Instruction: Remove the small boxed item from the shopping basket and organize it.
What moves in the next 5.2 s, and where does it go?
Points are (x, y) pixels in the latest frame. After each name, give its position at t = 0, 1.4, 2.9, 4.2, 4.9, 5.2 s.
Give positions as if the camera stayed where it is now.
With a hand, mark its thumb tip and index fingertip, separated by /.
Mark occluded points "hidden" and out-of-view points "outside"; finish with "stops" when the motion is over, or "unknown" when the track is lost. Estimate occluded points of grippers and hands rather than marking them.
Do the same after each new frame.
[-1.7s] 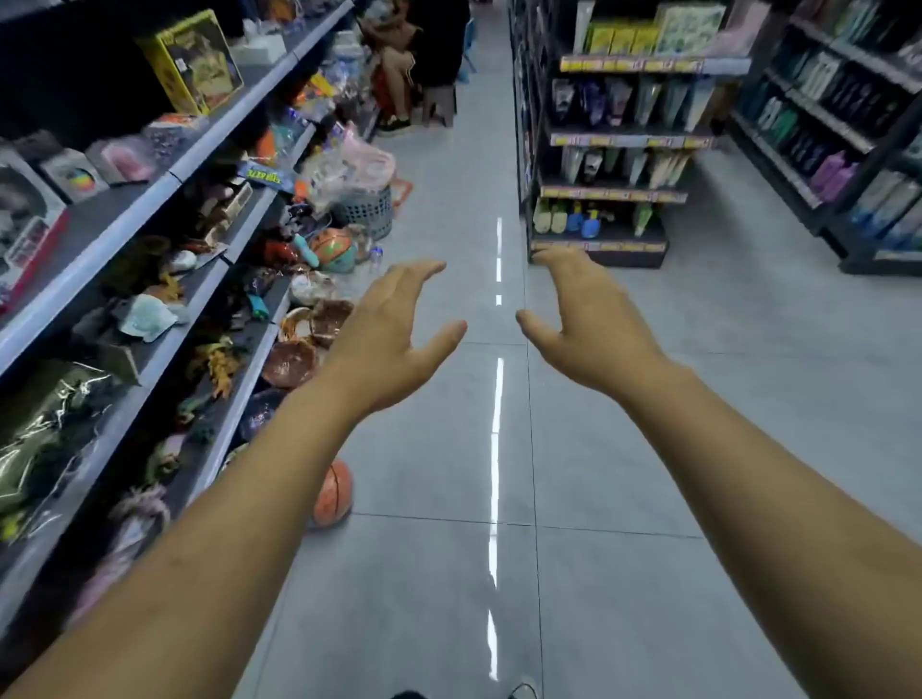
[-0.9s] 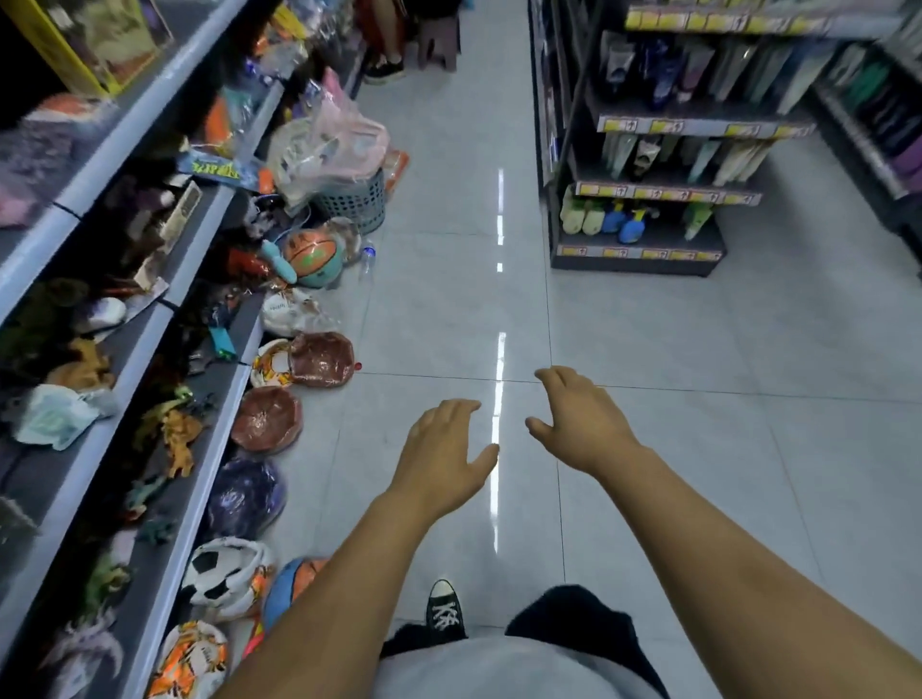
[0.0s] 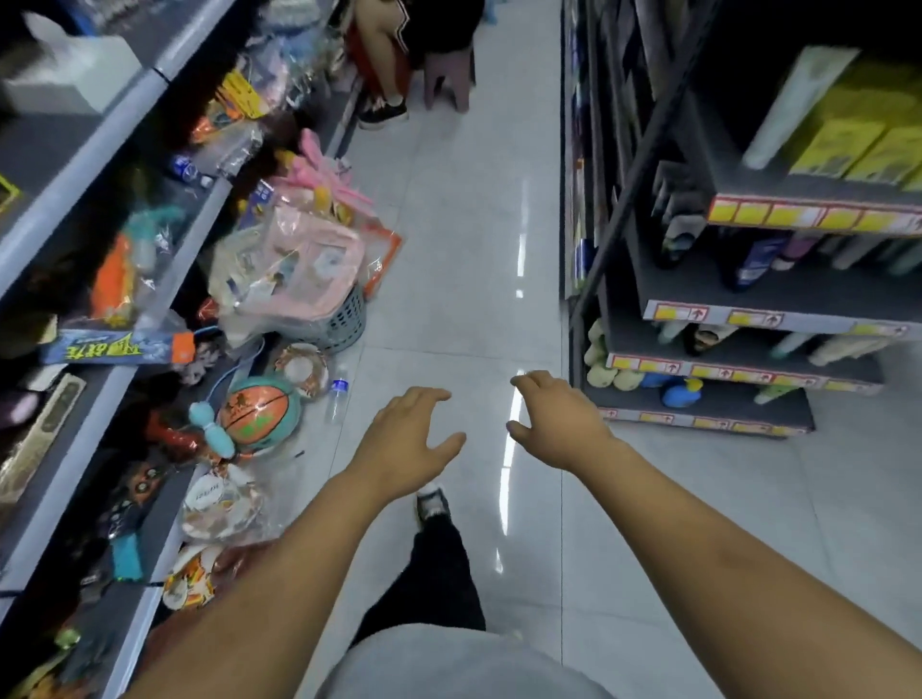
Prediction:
left hand: (461, 432)/(448, 391) outside outside outside outside outside
right hand: (512, 421)/(517, 380) outside outside outside outside outside

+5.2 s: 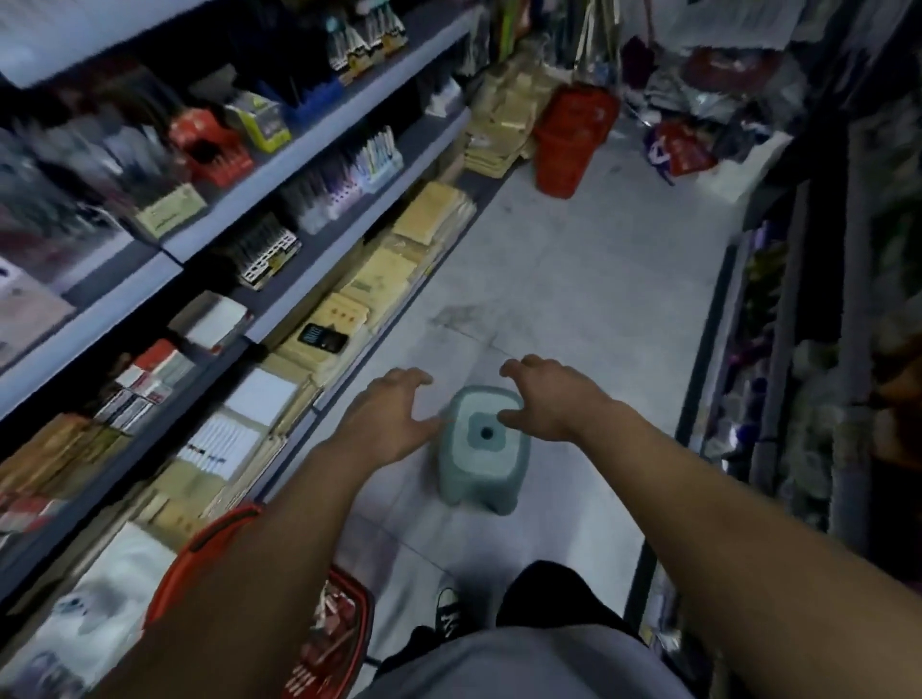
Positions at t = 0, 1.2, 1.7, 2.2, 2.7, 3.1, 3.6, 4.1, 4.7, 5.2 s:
red shopping basket: (267, 613) (267, 613) (267, 613) (267, 613) (278, 601) (266, 613) (282, 599) (294, 590) stops
left hand: (449, 417)/(427, 377) outside (297, 602)/(286, 633) (333, 582)/(327, 599) (363, 555)/(336, 585) (353, 572)/(334, 591) (353, 561)/(339, 573) (368, 556)/(353, 576) (348, 567)/(341, 591) (324, 601)/(315, 629)
right hand: (498, 415)/(505, 368) (141, 654)/(99, 670) (285, 569)/(265, 585) (329, 559)/(306, 574) (334, 522)/(304, 541) (321, 537)/(291, 565) (326, 528)/(309, 539) (338, 526)/(312, 542) (324, 548)/(309, 553) (303, 562)/(284, 570)

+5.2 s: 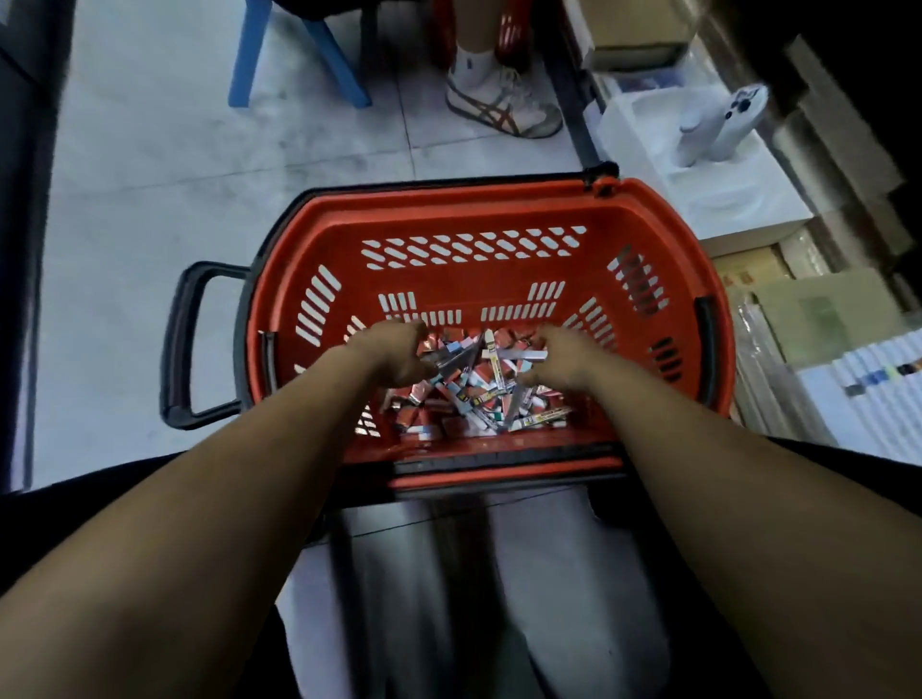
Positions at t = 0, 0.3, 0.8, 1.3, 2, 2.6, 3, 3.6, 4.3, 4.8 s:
left hand: (438, 367)/(421, 331) (457, 386)/(434, 337) (468, 398)/(454, 347) (480, 416)/(454, 357) (473, 429)/(456, 417) (449, 433)/(427, 425) (430, 424)/(419, 415) (439, 434)/(421, 431) (412, 415)/(404, 412) (422, 348)/(405, 358)
right hand: (521, 380)/(538, 347) (512, 378)/(522, 335) (525, 387)/(518, 359) (563, 384)/(565, 351) (512, 410)/(551, 388) (448, 407)/(440, 367) (537, 384)/(537, 387) (488, 447)/(498, 446) (536, 366)/(555, 355) (485, 363)/(488, 334)

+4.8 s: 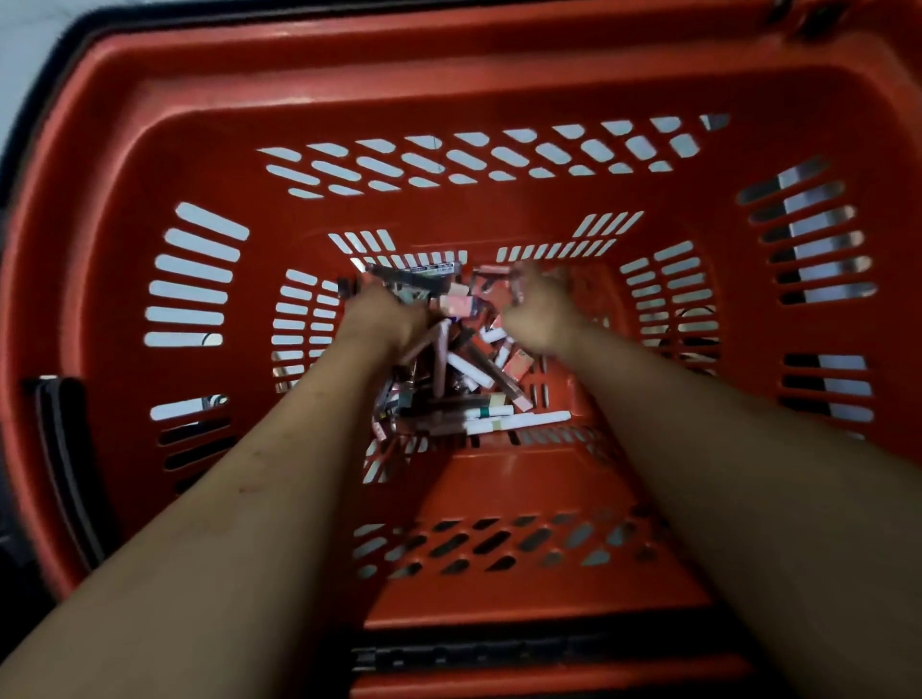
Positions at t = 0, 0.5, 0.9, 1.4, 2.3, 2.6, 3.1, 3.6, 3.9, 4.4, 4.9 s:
white marker with pink band: hidden hidden hidden hidden hidden hidden (485, 346) (485, 346) (485, 346) (474, 360) (464, 374)
bunch of white markers: hidden hidden (457, 360) (476, 404) (494, 329) (595, 328) (583, 312) stops
left hand: (418, 297)/(395, 308) (397, 293)/(393, 311) (405, 302)/(395, 317) (431, 345)/(416, 357) (467, 364)/(449, 343) (493, 347)/(480, 360) (545, 431)/(576, 381) (521, 406)/(531, 389) (494, 398)/(502, 384) (466, 361)/(483, 325) (455, 356)/(461, 337)
right hand: (510, 319)/(514, 274) (439, 337)/(405, 272) (514, 343)/(476, 305) (468, 401)/(468, 366) (494, 347)/(506, 350) (576, 332)/(582, 341) (609, 315)/(622, 290) (533, 359)/(542, 292) (529, 369)/(548, 296) (519, 395)/(519, 325) (513, 386)/(495, 328)

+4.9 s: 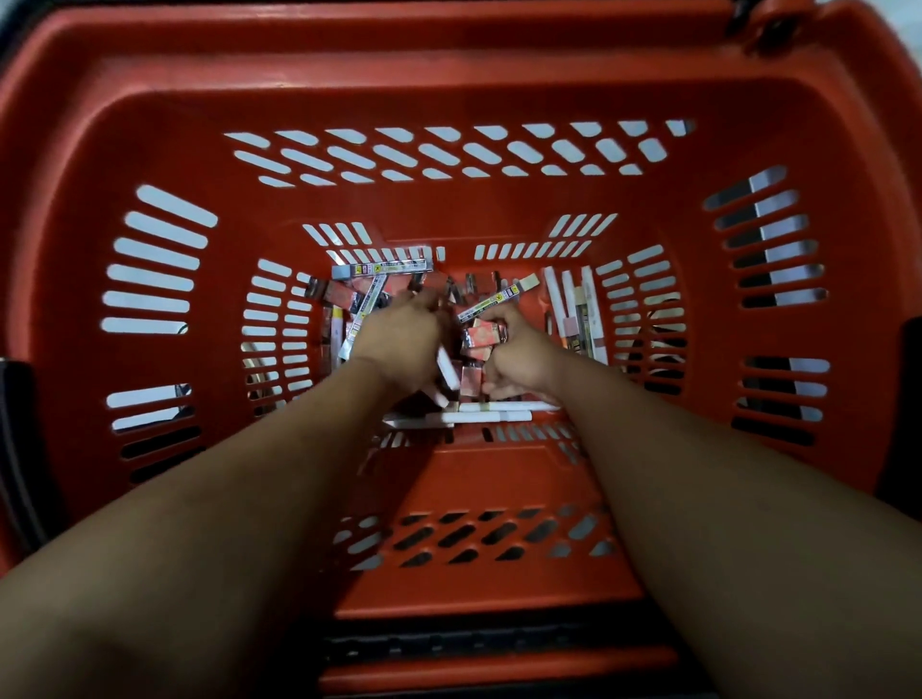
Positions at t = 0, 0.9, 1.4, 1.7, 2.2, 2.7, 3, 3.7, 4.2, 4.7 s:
pencil lead case with tan cap: (498, 297) (476, 314) (467, 373) hidden hidden hidden hidden hidden hidden hidden
white marker with pink band: (445, 366) (370, 249) (386, 281) (419, 332) (452, 397) (464, 425) (456, 419) (508, 403) (509, 361) (516, 307)
white marker with green band: hidden hidden hidden (475, 436) (475, 436) (475, 436) (486, 422) (522, 419) (503, 386) (522, 300)
white marker with blue band: hidden hidden hidden hidden (462, 387) (462, 387) (462, 387) (549, 379) (524, 310) (524, 310)
white marker with olive band: (504, 406) (504, 406) (504, 406) (464, 445) (490, 402) (508, 353) (487, 334) (514, 314) (594, 338) (568, 344)
left hand: (437, 348)/(443, 330) (435, 293)/(444, 276) (424, 287)/(426, 323) (407, 373)/(412, 375) (435, 437)/(452, 400) (453, 423)/(443, 414) (446, 430)/(439, 418) (506, 420)/(487, 407) (516, 383)/(494, 403) (525, 351)/(514, 348)
right hand: (494, 378)/(476, 321) (513, 326)/(505, 301) (490, 378)/(485, 383) (457, 433)/(474, 414) (523, 401)/(526, 400) (535, 372)/(533, 371) (499, 356)/(499, 350) (529, 330)/(546, 324) (577, 327)/(584, 326) (577, 329)/(590, 319)

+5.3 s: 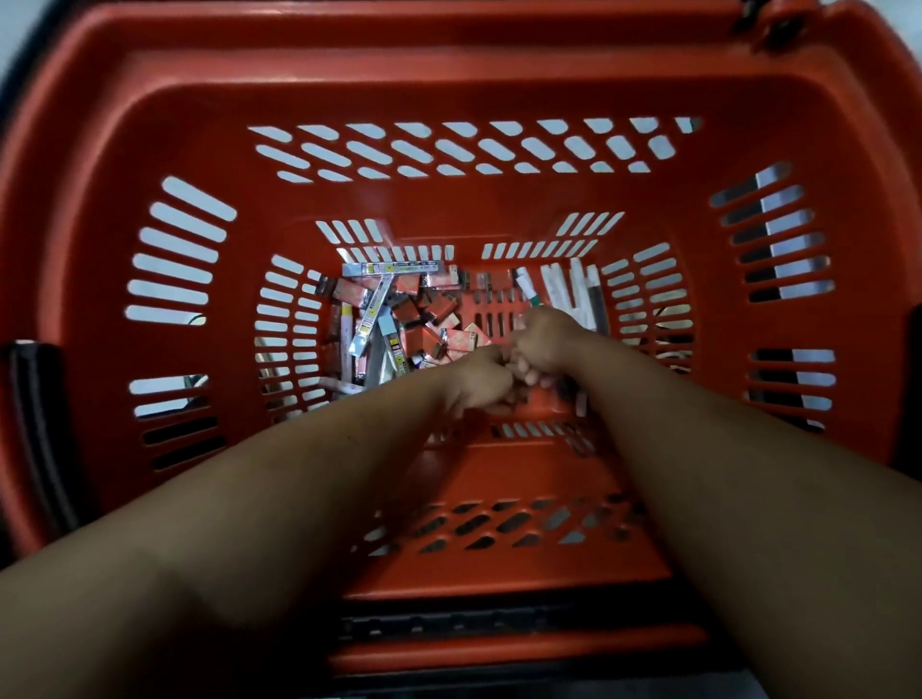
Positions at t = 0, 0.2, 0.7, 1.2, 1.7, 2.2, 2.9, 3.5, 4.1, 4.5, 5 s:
pencil lead case with blue cap: (392, 268) (392, 268) (392, 268) (392, 268) (392, 268) (392, 268) (368, 272) (368, 272) (364, 317) (354, 323) (376, 342)
bunch of pencil lead cases: (377, 324) (377, 324) (377, 324) (372, 315) (379, 316) (366, 318) (301, 308) (320, 325) (309, 326) (308, 325) (334, 328)
left hand: (504, 389)/(530, 381) (471, 417)/(495, 414) (393, 380)/(329, 329) (410, 389)/(319, 313) (385, 371)/(337, 338) (365, 360)/(357, 363) (339, 330)/(338, 351) (353, 340)/(348, 357) (340, 347)/(351, 345) (344, 345)/(348, 353) (362, 339)/(361, 358)
right hand: (521, 347)/(521, 356) (532, 331)/(531, 341) (494, 317)/(514, 267) (435, 325)/(450, 275) (435, 322)/(448, 265) (421, 326)/(430, 268) (404, 293)/(394, 254) (376, 281)/(387, 277) (360, 328)/(387, 341) (373, 340)/(373, 348) (373, 371)/(379, 366)

